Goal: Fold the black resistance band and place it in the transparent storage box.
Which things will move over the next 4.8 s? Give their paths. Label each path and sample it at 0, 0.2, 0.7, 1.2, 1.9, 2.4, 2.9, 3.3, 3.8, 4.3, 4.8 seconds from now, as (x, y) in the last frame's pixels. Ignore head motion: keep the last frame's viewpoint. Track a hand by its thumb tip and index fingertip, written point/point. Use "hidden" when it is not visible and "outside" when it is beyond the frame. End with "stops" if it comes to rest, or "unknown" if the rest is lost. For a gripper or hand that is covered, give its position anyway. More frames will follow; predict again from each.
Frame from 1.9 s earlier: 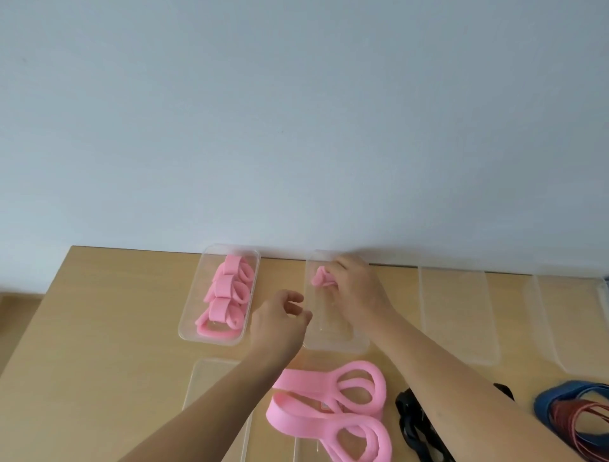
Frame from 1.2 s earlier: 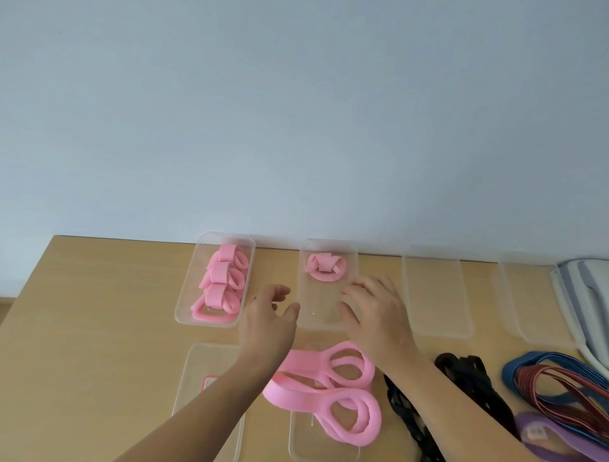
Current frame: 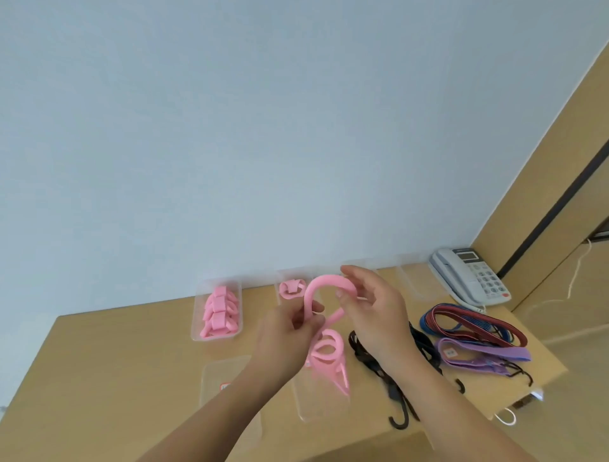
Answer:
pink figure-eight resistance band: (320, 319) (309, 332) (306, 307) (325, 292) (328, 286) (339, 331) (340, 334) (347, 334) (334, 341) (340, 318) (337, 324)
left hand: (315, 319)/(323, 316) (313, 297)/(320, 292) (313, 247)/(322, 260) (327, 243)/(336, 247) (335, 269)/(330, 236) (335, 270)/(347, 283) (351, 282)/(360, 290) (353, 280)/(367, 294) (357, 289)/(360, 303) (346, 287)/(358, 301) (354, 269)/(360, 291)
right hand: (338, 290)/(338, 273) (347, 273)/(341, 256) (342, 236)/(331, 222) (354, 246)/(335, 239) (345, 265)/(330, 254) (343, 271)/(336, 269) (355, 287)/(354, 297) (357, 282)/(351, 280) (353, 288)/(346, 275) (358, 277)/(350, 268) (348, 281)/(348, 279)

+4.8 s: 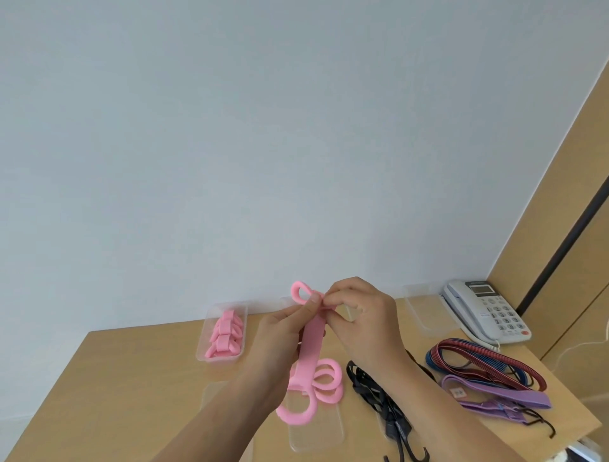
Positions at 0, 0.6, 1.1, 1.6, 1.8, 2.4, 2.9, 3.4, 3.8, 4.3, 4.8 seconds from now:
pink figure-eight resistance band: (310, 345) (308, 347) (311, 352) (309, 339) (308, 347) (307, 342) (311, 337) (311, 335) (313, 337) (315, 324) (323, 326)
left hand: (320, 292)/(331, 315) (310, 306)/(324, 314) (318, 306)/(323, 327) (306, 309)/(322, 314) (307, 309)/(326, 307) (310, 305)/(326, 314) (310, 302)/(325, 329) (307, 297)/(326, 306) (308, 293)/(328, 311) (312, 307)/(327, 309) (319, 310)/(333, 332)
right hand: (323, 305)/(320, 303) (322, 309)/(318, 306) (323, 310)/(318, 310) (320, 304)/(314, 294) (317, 304)/(312, 296) (317, 306)/(315, 299) (322, 302)/(317, 286) (316, 303)/(312, 297) (317, 307)/(308, 297) (319, 304)/(316, 294) (320, 309)/(325, 300)

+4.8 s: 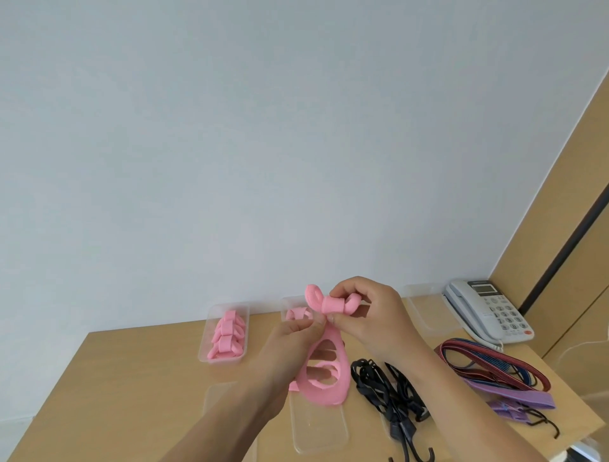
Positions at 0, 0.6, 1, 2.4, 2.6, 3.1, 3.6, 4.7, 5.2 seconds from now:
pink figure-eight resistance band: (330, 329) (323, 326) (323, 326) (270, 371) (277, 359) (301, 320) (295, 324) (298, 311) hidden
pink figure-eight resistance band: (322, 374) (322, 374) (322, 374) (322, 374) (322, 374) (322, 374) (322, 374) (313, 352) (295, 326)
left hand: (326, 312)/(340, 334) (319, 313)/(333, 324) (320, 305)/(339, 319) (266, 363)/(273, 354) (278, 357)/(281, 350) (287, 330)/(278, 326) (281, 338)/(282, 329) (308, 353)/(308, 343) (294, 305)/(298, 306)
right hand: (327, 311)/(332, 302) (333, 308)/(327, 298) (330, 316)/(322, 302) (259, 402)/(259, 356) (276, 376)/(271, 350) (306, 321)/(303, 313) (301, 327)/(294, 323) (315, 325)/(316, 326) (318, 285)/(308, 282)

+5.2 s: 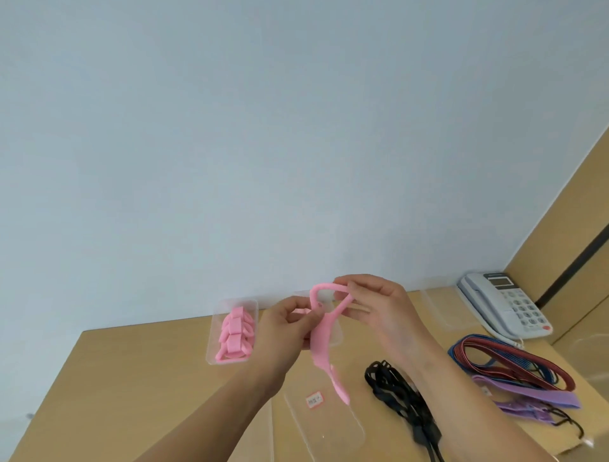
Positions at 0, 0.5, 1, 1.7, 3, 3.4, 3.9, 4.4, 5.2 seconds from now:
pink figure-eight resistance band: (323, 335) (317, 416) (339, 378) (369, 366) (376, 380) (360, 366) (353, 346) (354, 356) (347, 341)
left hand: (320, 310)/(323, 311) (326, 324)/(338, 331) (339, 323)/(352, 313) (358, 319)/(353, 307) (376, 318)/(372, 322) (371, 313)/(354, 295) (352, 312)/(339, 283) (353, 307)/(355, 314) (345, 305)/(344, 297)
right hand: (348, 288)/(336, 285) (336, 344)/(330, 335) (349, 327)/(353, 322) (369, 321)/(360, 317) (382, 315)/(379, 309) (373, 317)/(371, 309) (363, 312)/(365, 291) (362, 310)/(373, 293) (356, 303)/(353, 290)

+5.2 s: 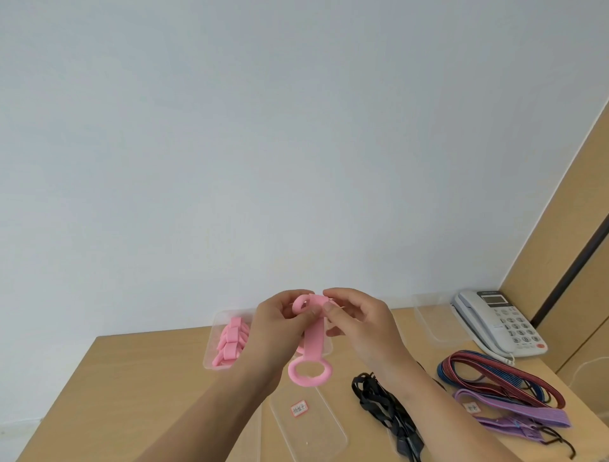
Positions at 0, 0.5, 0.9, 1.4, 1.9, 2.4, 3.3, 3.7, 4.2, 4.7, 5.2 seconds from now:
pink figure-eight resistance band: (313, 335) (320, 345) (319, 346) (321, 344) (327, 352) (326, 357) (321, 346) (314, 347) (316, 339) (316, 329) (317, 326)
left hand: (317, 307)/(317, 300) (317, 308)/(321, 309) (319, 310)/(318, 310) (319, 317)/(315, 299) (319, 313)/(313, 310) (328, 308)/(321, 310) (321, 320)/(327, 321) (317, 312)/(312, 306) (323, 308)/(325, 320) (315, 316)/(318, 328) (316, 316)/(324, 319)
right hand: (325, 305)/(322, 293) (328, 305)/(330, 295) (327, 309)/(328, 295) (327, 313)/(327, 293) (332, 306)/(325, 302) (335, 308)/(330, 297) (332, 316)/(328, 305) (329, 318)/(318, 311) (327, 307)/(323, 294) (319, 312)/(321, 302) (321, 310)/(318, 292)

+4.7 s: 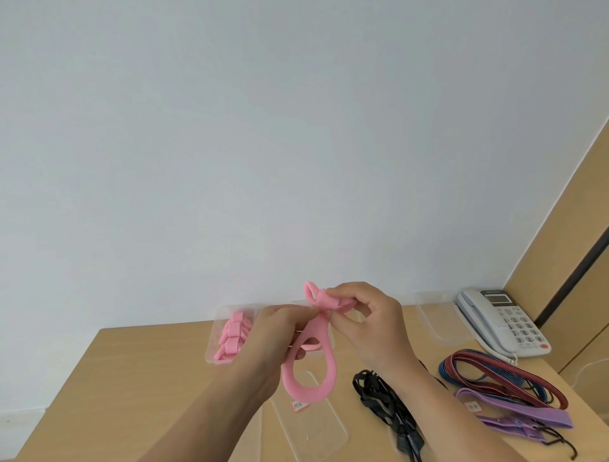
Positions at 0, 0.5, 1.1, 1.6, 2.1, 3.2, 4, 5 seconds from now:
pink figure-eight resistance band: (319, 326) (320, 322) (322, 317) (308, 338) (266, 347) (311, 332) (309, 328) (311, 334)
left hand: (318, 313)/(320, 325) (319, 312)/(327, 316) (316, 314)/(324, 320) (309, 324)/(330, 332) (265, 361)/(287, 339) (295, 335)/(293, 336) (291, 347)/(291, 336) outside/(307, 419)
right hand: (322, 309)/(324, 298) (324, 307)/(321, 288) (327, 310)/(324, 298) (329, 334)/(315, 326) (283, 341)/(273, 328) (316, 351)/(315, 337) (311, 346)/(314, 334) (338, 419)/(339, 403)

